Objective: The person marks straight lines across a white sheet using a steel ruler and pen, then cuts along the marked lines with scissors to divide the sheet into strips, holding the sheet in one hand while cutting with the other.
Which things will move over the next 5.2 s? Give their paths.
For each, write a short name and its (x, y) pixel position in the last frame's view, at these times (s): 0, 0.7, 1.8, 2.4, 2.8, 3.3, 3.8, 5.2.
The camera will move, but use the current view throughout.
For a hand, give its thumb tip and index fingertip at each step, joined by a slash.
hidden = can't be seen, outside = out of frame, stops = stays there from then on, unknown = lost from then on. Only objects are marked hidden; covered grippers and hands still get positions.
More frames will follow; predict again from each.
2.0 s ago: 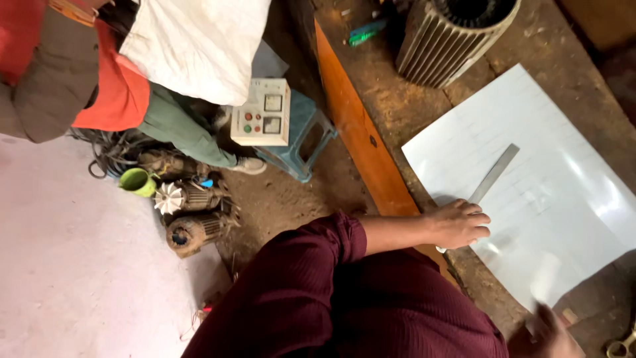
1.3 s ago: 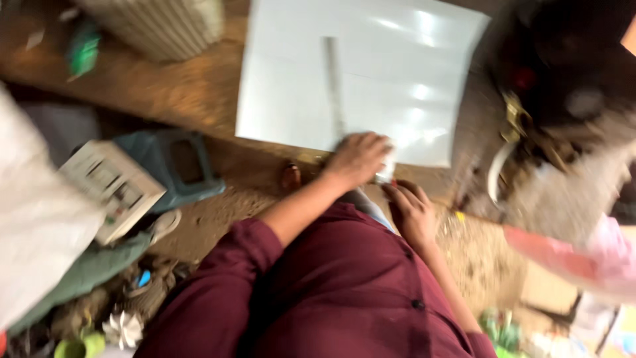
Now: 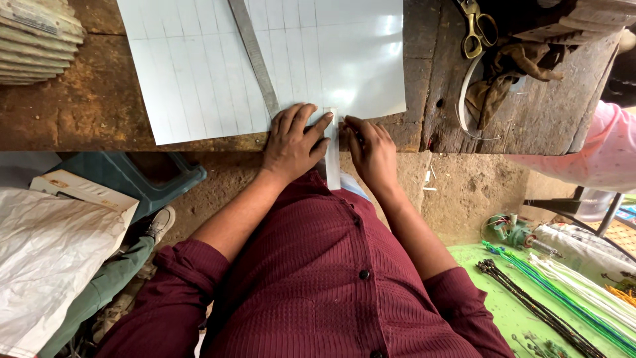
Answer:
large white lined sheet: (273, 50) (276, 46) (279, 36) (279, 31) (280, 36) (281, 78) stops
steel ruler: (253, 52) (253, 52) (253, 52) (253, 52) (253, 52) (253, 52) (253, 52) (283, 78)
red pencil: (346, 123) (355, 140) (348, 22) (351, 20) (359, 30) (355, 97) (356, 96) hidden
small white template strip: (332, 149) (337, 150) (338, 68) (338, 69) (338, 75) (333, 63) (334, 37) (362, 13)
left hand: (327, 141)/(329, 116) (334, 145)/(335, 116) (337, 52)/(340, 12) (338, 53)/(341, 15) (341, 63)/(341, 27) (336, 44)/(337, 7) (337, 15)/outside (287, 26)/outside
right hand: (351, 132)/(351, 119) (357, 144)/(356, 136) (352, 28)/(348, 20) (357, 22)/(353, 17) (365, 38)/(361, 29) (363, 100)/(361, 90) (365, 102)/(362, 90) (364, 60)/(354, 46)

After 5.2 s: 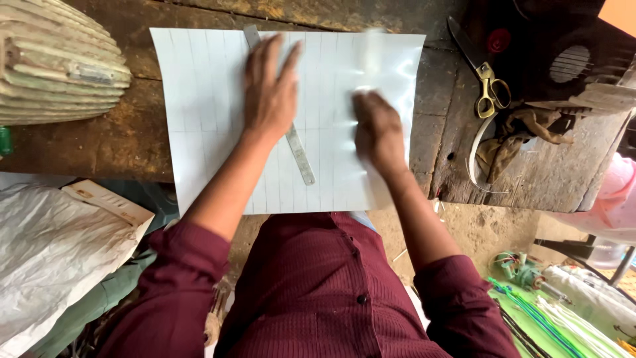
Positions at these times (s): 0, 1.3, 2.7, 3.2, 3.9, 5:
large white lined sheet: (288, 124) (298, 129) (298, 131) (299, 128) (296, 126) (296, 109)
steel ruler: (288, 124) (400, 177) (401, 176) (387, 156) (377, 125) (393, 190)
red pencil: hidden (361, 159) (365, 159) (365, 116) hidden (368, 185)
small white template strip: (371, 62) (468, 72) stops
left hand: (297, 75)/(299, 39) (350, 147)/(350, 78) (349, 146)/(350, 76) (345, 144)/(347, 76) (342, 140)/(345, 73) (349, 168)/(341, 102)
right hand: (367, 110)/(359, 97) (348, 179)/(372, 160) (361, 169)/(375, 158) (368, 126)/(366, 112) (371, 159)/(374, 157) (354, 198)/(381, 178)

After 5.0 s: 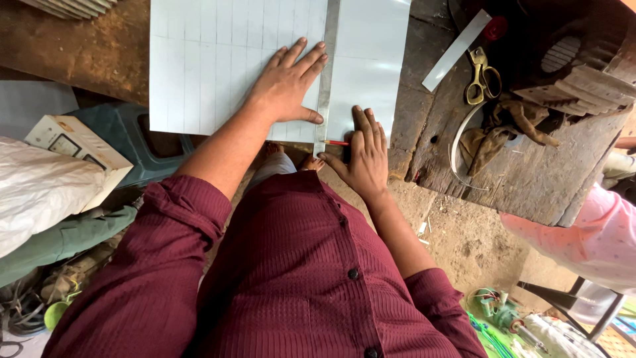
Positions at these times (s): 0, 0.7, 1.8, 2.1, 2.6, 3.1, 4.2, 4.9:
large white lined sheet: (276, 50) (277, 55) (277, 57) (277, 60) (276, 71) (272, 46) (262, 44) (250, 46)
steel ruler: (327, 72) (327, 76) (327, 77) (327, 79) (328, 85) (331, 48) (400, 79) (400, 79)
red pencil: (337, 143) (337, 149) (337, 146) (348, 114) hidden hidden (399, 79) (399, 79)
brass-handled scissors: (477, 60) (477, 60) (477, 60) (477, 60) (477, 60) (477, 60) (474, 124) (363, 166)
left hand: (321, 125)/(323, 53) (322, 126)/(326, 53) (322, 125)/(326, 52) (324, 126)/(326, 52) (323, 124)/(329, 53) (317, 98)/(310, 48) (364, 126)/(376, 98) (230, 91)/(224, 57)
right hand: (320, 154)/(351, 138) (322, 155)/(352, 140) (323, 156)/(353, 139) (356, 112)/(360, 115) (340, 91)/(341, 88) (320, 144)/(311, 124) (470, 133)/(470, 141) (354, 193)/(351, 190)

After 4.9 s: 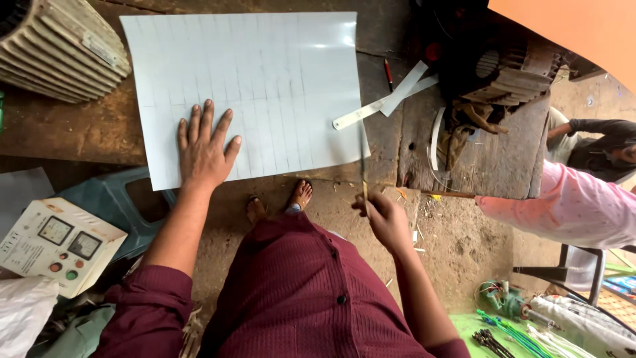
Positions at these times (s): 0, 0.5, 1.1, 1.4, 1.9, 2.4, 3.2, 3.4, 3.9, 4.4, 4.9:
large white lined sheet: (250, 97) (247, 100) (264, 91) (266, 102) (266, 109) (265, 112) (266, 111) (267, 109) (263, 103) (263, 101) (266, 90)
brass-handled scissors: (364, 179) (407, 123) (329, 207) (316, 192) (315, 195) (315, 196) (315, 181) (317, 170) (317, 153) (318, 136) (317, 120)
left hand: (239, 137)/(229, 110) (238, 138)/(229, 110) (252, 120)/(240, 87) (248, 120)/(241, 90) stops
right hand: (364, 202)/(359, 201) (399, 129)/(392, 136) (328, 232)/(326, 242) (314, 217)/(309, 227) (310, 222)/(308, 232) (309, 222)/(310, 234) (310, 206)/(311, 219) (313, 195)/(312, 209) (313, 176)/(313, 190) (315, 154)/(312, 168) (318, 136)/(314, 153)

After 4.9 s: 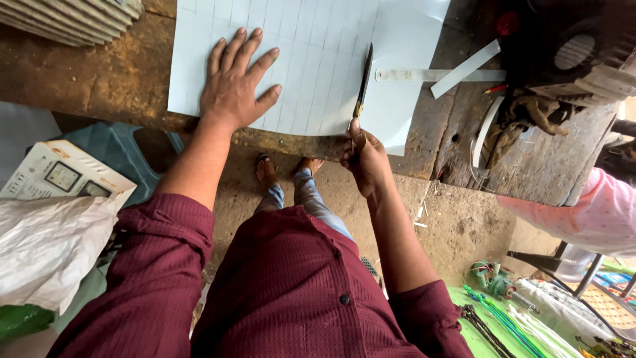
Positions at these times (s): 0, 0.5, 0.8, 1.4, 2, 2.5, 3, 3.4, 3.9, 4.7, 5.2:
large white lined sheet: (303, 55) (302, 52) (302, 52) (295, 47) (285, 41) (282, 40) (269, 12) (268, 25) (263, 27) (262, 18) (307, 8)
brass-handled scissors: (360, 101) (363, 89) (364, 86) (375, 49) (381, 33) (387, 14) (423, 47) (388, 139) (413, 164) (345, 200) (342, 187)
left hand: (277, 85)/(275, 50) (279, 84)/(276, 47) (279, 84)/(277, 47) (281, 84)/(278, 46) (284, 83)/(282, 45) (287, 79)/(283, 40) (308, 68)/(282, 35) (263, 44)/(255, 6) (288, 60)/(295, 22) (240, 37)/outside (257, 35)/outside
right hand: (356, 120)/(348, 137) (361, 105)/(353, 123) (357, 101)/(353, 125) (366, 67)/(356, 85) (368, 43)/(365, 69) (375, 18)/(373, 52) (403, 75)/(403, 95) (383, 170)/(388, 181) (394, 187)/(392, 199) (336, 227)/(340, 235) (336, 212)/(340, 222)

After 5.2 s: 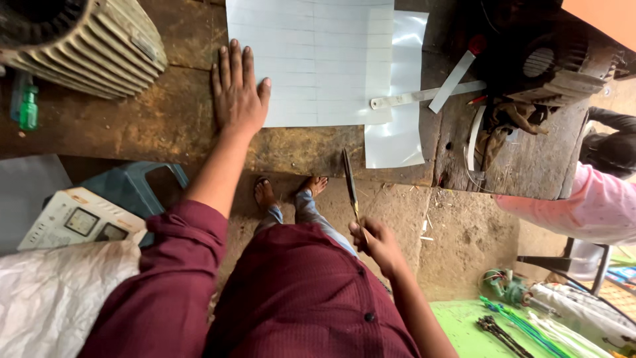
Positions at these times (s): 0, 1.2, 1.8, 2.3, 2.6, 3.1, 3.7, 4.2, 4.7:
large white lined sheet: (310, 50) (314, 80) (314, 83) (315, 80) (316, 79) (316, 73) (319, 61) (320, 53) hidden
brass-handled scissors: (355, 202) (321, 169) (320, 169) (321, 154) (322, 150) (322, 127) (321, 106) (320, 88) (323, 65)
right hand: (352, 225)/(357, 235) (313, 196)/(319, 209) (313, 197)/(317, 210) (317, 176)/(318, 191) (317, 172)/(319, 188) (319, 149)/(319, 166) (314, 128)/(315, 144) (314, 106)/(314, 126) (317, 82)/(319, 106)

